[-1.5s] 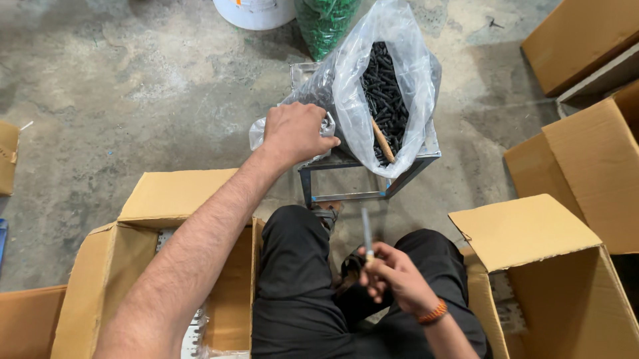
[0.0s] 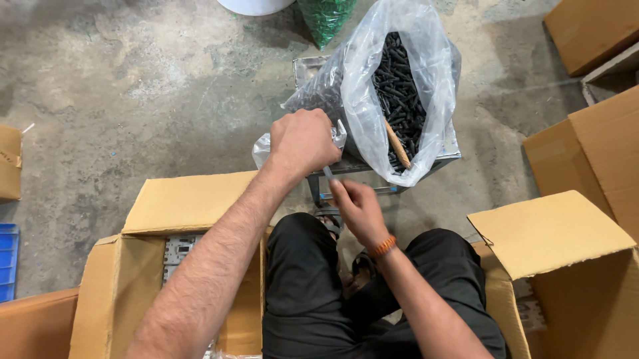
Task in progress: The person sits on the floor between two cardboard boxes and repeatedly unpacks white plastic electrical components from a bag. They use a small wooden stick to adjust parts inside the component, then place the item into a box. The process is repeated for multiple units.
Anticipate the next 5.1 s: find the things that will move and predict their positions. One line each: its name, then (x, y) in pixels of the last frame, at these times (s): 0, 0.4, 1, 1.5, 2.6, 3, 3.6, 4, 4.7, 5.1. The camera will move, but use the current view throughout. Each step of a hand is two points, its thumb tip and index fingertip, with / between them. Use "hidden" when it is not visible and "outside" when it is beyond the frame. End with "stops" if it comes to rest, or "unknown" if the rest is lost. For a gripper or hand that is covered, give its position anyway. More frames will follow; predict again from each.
knife with wooden handle: (329, 177) (328, 169) (415, 241) (431, 163) stops
white plastic electrical component: (333, 135) (335, 136) (327, 153) (334, 264) (401, 301) outside (417, 356) (397, 336) (350, 284) (353, 286)
small clear plastic bag: (264, 150) (262, 151) (295, 178) (339, 324) outside (352, 338) (387, 308) (376, 274) (354, 334) (352, 333)
left hand: (325, 147)/(320, 138) (325, 148)/(319, 136) (334, 153)/(323, 132) (318, 249)/(325, 242) (308, 290)/(311, 289) (314, 267)/(326, 283) (400, 314)/(354, 267) (357, 283)/(340, 279) (352, 294)/(358, 247) (340, 266)/(363, 252)
right hand: (333, 182)/(337, 204) (328, 171)/(332, 193) (420, 245)/(411, 255) (437, 147)/(439, 141) (446, 302)/(435, 277) outside/(437, 356) outside/(410, 334) (424, 340)/(428, 293) (388, 308)/(379, 286) (404, 161)/(409, 156)

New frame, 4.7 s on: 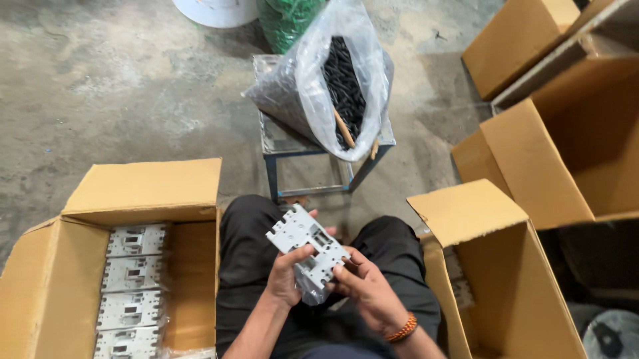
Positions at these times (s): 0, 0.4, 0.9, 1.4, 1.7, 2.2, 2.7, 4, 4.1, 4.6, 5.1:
white plastic electrical component: (308, 246) (311, 252) (312, 249) (314, 251) (313, 254) (317, 257) (317, 262) (315, 254) (314, 252) (315, 254) (324, 267)
small clear plastic bag: (310, 289) (309, 293) (306, 290) (307, 293) (305, 295) (306, 297) (307, 304) (311, 299) (309, 298) (310, 299) (315, 310)
pointed wooden stick: (343, 130) (343, 130) (343, 130) (343, 130) (343, 130) (343, 130) (343, 130) (370, 261) (370, 262) (363, 264) (363, 274)
small black plastic pin: hidden hidden (363, 132) (342, 264) (336, 262) (333, 270) (334, 271) (332, 260) (332, 259) (332, 261) hidden
left hand: (309, 250)/(316, 217) (299, 232)/(320, 224) (287, 224)/(322, 228) (301, 229)/(322, 233) (305, 232)/(324, 238) (318, 240)/(328, 243) (312, 240)/(326, 245) (308, 234)/(324, 236) (306, 233)/(324, 238) (309, 235)/(324, 239) (321, 247)/(331, 251)
right hand: (341, 264)/(333, 250) (353, 144)/(357, 141) (363, 121)/(365, 123) (351, 262)/(348, 255) (345, 269)/(341, 261) (340, 276)/(336, 269) (345, 249)/(349, 243) (378, 260)/(382, 244) (375, 261)/(380, 245) (364, 266)/(370, 253) (366, 276)/(366, 265)

